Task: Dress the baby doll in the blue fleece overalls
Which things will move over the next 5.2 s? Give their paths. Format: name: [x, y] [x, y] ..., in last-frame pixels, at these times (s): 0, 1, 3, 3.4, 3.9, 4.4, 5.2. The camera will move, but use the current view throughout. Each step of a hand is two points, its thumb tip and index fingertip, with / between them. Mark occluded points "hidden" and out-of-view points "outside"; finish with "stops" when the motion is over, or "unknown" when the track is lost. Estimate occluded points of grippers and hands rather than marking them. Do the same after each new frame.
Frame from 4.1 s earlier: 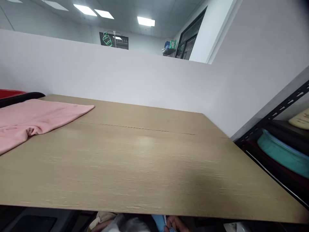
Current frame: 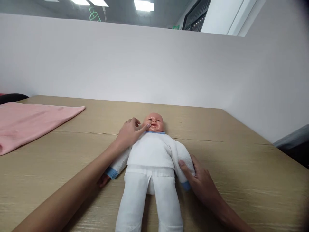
baby doll in white outfit: [150, 164] [148, 171] stops
left hand: [149, 124]/[141, 127] outside unknown

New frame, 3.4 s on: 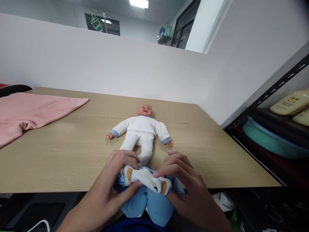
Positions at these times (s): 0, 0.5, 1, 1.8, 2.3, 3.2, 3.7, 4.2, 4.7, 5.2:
blue fleece overalls: [147, 193] [143, 184] [143, 185] [145, 186] [137, 184] [138, 184] [129, 189] [129, 186] [130, 178] [137, 163]
left hand: [136, 178]/[138, 170] [139, 159]/[140, 158] [143, 161]/[138, 157] [139, 166]/[143, 160] [128, 170]/[130, 170] [120, 180]/[127, 182] [122, 192]/[122, 180] [118, 178]/[120, 177] [121, 169]/[124, 163] [121, 159]/[123, 158]
right hand: [165, 182]/[156, 179] [162, 165]/[155, 162] [145, 187]/[159, 178] unknown

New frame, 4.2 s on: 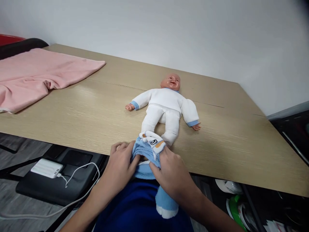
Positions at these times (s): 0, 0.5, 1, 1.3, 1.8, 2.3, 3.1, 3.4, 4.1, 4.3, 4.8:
blue fleece overalls: [150, 162] [152, 156] [161, 143] [161, 138] [163, 143] [169, 153] [180, 157] [177, 146] [177, 151] [176, 153] [173, 157]
left hand: [139, 152]/[141, 151] [144, 146]/[146, 140] [144, 135]/[145, 134] [146, 127]/[147, 122] [141, 127]/[143, 128] [173, 143]/[173, 132] [174, 157]/[178, 148] unknown
right hand: [153, 160]/[151, 148] [157, 155]/[154, 150] [163, 144]/[160, 134] [160, 143]/[159, 125] [180, 136]/[173, 135] [181, 146]/[172, 138] [198, 151]/[184, 154] [198, 169]/[178, 150] [188, 151]/[184, 140] [184, 156]/[180, 142] [183, 165]/[181, 154]

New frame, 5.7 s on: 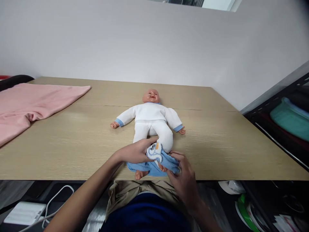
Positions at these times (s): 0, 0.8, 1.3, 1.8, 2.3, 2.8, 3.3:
blue fleece overalls: [154, 164] [155, 154] [154, 151] [154, 150] [153, 144] [149, 144] [150, 146]
left hand: [156, 160]/[163, 149] [159, 160]/[157, 149] [133, 150]/[134, 141] [137, 140]/[136, 144] [143, 127]/[138, 128] [138, 131]/[136, 132] [138, 125]/[139, 128]
right hand: [170, 165]/[168, 156] [169, 160]/[172, 151] [173, 137]/[174, 137] [166, 135]/[166, 134] [160, 130]/[162, 128] [162, 133]/[163, 133] [169, 135]/[168, 136]

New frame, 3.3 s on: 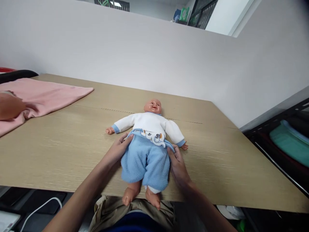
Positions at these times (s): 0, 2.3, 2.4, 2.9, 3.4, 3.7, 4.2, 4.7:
baby doll in white outfit: [149, 135] [153, 132] [154, 133] [155, 133] [155, 129] [156, 128] stops
blue fleece overalls: [147, 157] [152, 148] [152, 149] [153, 148] [154, 143] [155, 141] [156, 141] [156, 136]
left hand: [137, 134]/[137, 136] [138, 127]/[140, 128] [139, 128]/[141, 129] [140, 129]/[143, 126] [142, 119]/[144, 120] [142, 117]/[145, 118] [141, 117]/[140, 120] [140, 118]/[140, 120]

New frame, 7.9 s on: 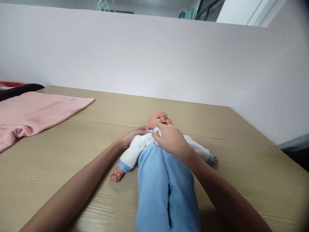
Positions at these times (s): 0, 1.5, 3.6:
left hand: [150, 132]/[150, 132] [190, 154]/[184, 149] [180, 133]/[183, 131]
right hand: [153, 131]/[156, 130] [214, 163]/[213, 150] [182, 131]/[179, 130]

